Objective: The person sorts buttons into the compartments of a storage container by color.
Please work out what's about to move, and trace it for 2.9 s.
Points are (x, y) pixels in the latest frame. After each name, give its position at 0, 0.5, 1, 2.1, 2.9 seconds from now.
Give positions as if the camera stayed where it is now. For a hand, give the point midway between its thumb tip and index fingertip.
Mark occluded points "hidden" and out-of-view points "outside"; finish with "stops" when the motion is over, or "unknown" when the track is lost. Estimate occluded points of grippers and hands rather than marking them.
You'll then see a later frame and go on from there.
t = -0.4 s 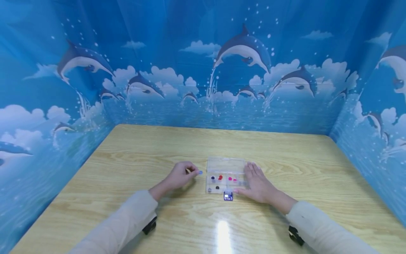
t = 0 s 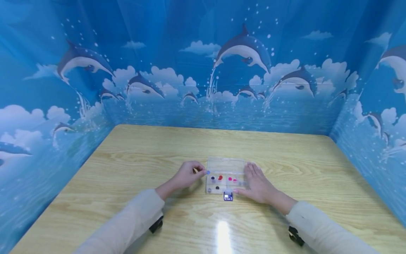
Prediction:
small blue button: (207, 172) (219, 172) (227, 176) (239, 185) (239, 185)
left hand: (206, 174) (217, 173) (224, 178) (236, 185) (235, 182)

